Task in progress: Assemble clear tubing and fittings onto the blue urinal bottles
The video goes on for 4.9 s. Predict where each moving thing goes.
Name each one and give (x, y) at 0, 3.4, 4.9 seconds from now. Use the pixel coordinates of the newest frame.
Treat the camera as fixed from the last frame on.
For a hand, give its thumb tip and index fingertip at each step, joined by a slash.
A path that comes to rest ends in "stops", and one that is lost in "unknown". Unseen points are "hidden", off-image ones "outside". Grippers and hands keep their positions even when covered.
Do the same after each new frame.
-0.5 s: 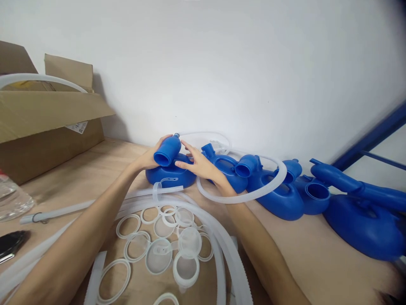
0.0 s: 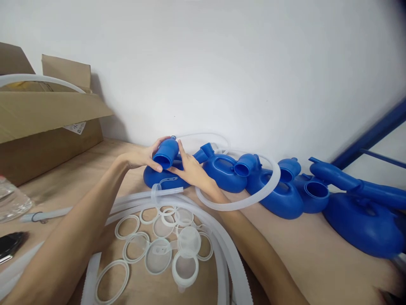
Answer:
blue funnel cup with nozzle: (166, 152) (186, 155) (178, 146)
blue urinal bottle: (166, 177) (166, 177) (176, 169)
clear tube with cap fitting: (241, 204) (258, 209) (237, 204)
left hand: (165, 169)/(172, 138) (167, 147)/(197, 139) (172, 152)/(172, 153)
right hand: (166, 167)/(179, 138) (200, 145)/(214, 150) (218, 160)/(220, 150)

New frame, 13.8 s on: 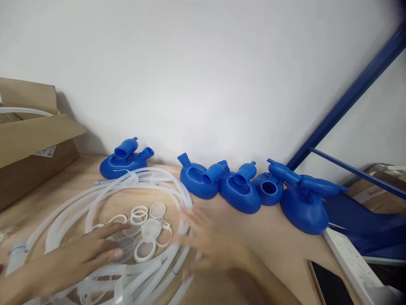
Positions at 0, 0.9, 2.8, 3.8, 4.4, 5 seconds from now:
blue urinal bottle: (198, 180) (201, 193) (213, 214) (213, 217) stops
blue funnel cup with handle: (214, 173) (215, 190) (229, 183) (223, 184) (228, 186) (204, 199)
white plastic ring: hidden hidden (186, 194) (187, 211) (191, 188) (191, 188)
left hand: (118, 251)/(129, 242) (153, 195)/(160, 188) (191, 207)/(196, 190) (196, 216)/(197, 210) (134, 209)/(139, 199) (143, 191)/(142, 178)
right hand: (184, 269)/(167, 231) (215, 198)/(207, 184) (236, 182)/(221, 182) (228, 182)/(218, 182) (230, 187)/(229, 176) (207, 201)/(201, 185)

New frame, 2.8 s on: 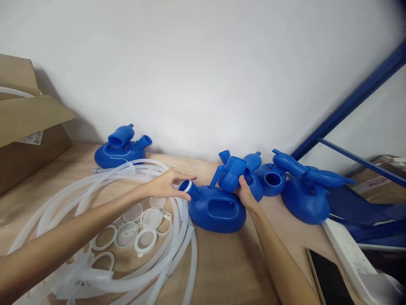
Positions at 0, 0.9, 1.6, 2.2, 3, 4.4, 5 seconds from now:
blue funnel cup with handle: (232, 174) (226, 175) (233, 178) (207, 192) (184, 200) (211, 171) (203, 172)
white plastic ring: (187, 186) (188, 203) (191, 182) stops
white plastic ring: hidden hidden hidden (134, 172) (162, 195) (200, 162) hidden
left hand: (191, 199)/(197, 181) (197, 207)/(197, 201) (132, 200)/(137, 190) (139, 183)/(138, 169) (173, 215)/(175, 180) (141, 235)/(162, 220) (136, 169)/(136, 163)
right hand: (240, 173)/(222, 173) (231, 173)/(220, 173) (236, 179)/(234, 167) (210, 195)/(203, 177) (181, 200)/(181, 186) (210, 172)/(214, 162) (208, 175)/(207, 175)

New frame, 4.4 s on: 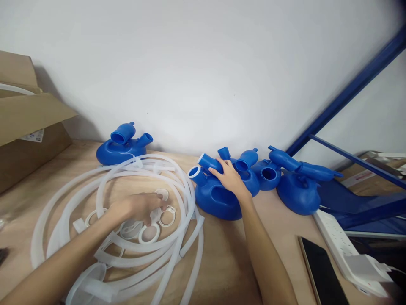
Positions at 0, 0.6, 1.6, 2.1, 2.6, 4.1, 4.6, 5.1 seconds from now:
blue funnel cup with handle: (211, 166) (203, 167) stops
clear tube with cap fitting: (145, 158) (146, 157) (147, 151) (145, 149) (143, 148) (123, 155) (127, 151) (137, 148)
left hand: (147, 226)/(165, 213) (139, 166)/(138, 160) (155, 165)/(156, 165) unknown
right hand: (210, 167)/(214, 158) (209, 170)/(208, 171) (213, 168)/(213, 171) (213, 169)/(211, 173) stops

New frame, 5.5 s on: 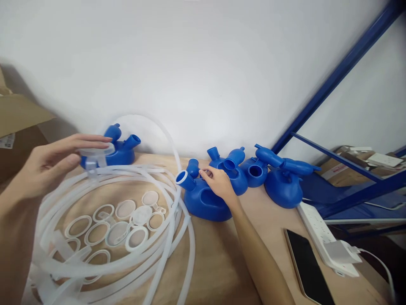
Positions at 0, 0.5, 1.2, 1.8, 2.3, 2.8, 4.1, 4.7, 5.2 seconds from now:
blue urinal bottle: (207, 200) (212, 205) (210, 205) (210, 206) (212, 206) (211, 207) (225, 196) (228, 208) (232, 217)
clear tube with cap fitting: (143, 118) (163, 161) (164, 162) (164, 159) (166, 160) (167, 159) (159, 163) (168, 159) (180, 155)
white plastic ring: (181, 177) (181, 177) (181, 177) hidden hidden hidden (208, 156) (196, 173) (204, 178)
left hand: (90, 155)/(107, 151) (170, 170)/(172, 161) (185, 187)/(186, 171) (189, 188)/(192, 174) (195, 178)/(197, 176) (196, 179)/(196, 176) (120, 220)/(132, 199) (156, 193)/(162, 184) (178, 163)/(177, 155)
right hand: (200, 169)/(199, 174) (201, 192)/(195, 180) (203, 194)/(198, 182) (202, 194)/(198, 179) (203, 191)/(195, 186) (200, 198)/(193, 191) (225, 181)/(218, 169) (218, 190)/(210, 179) (226, 204)/(213, 183)

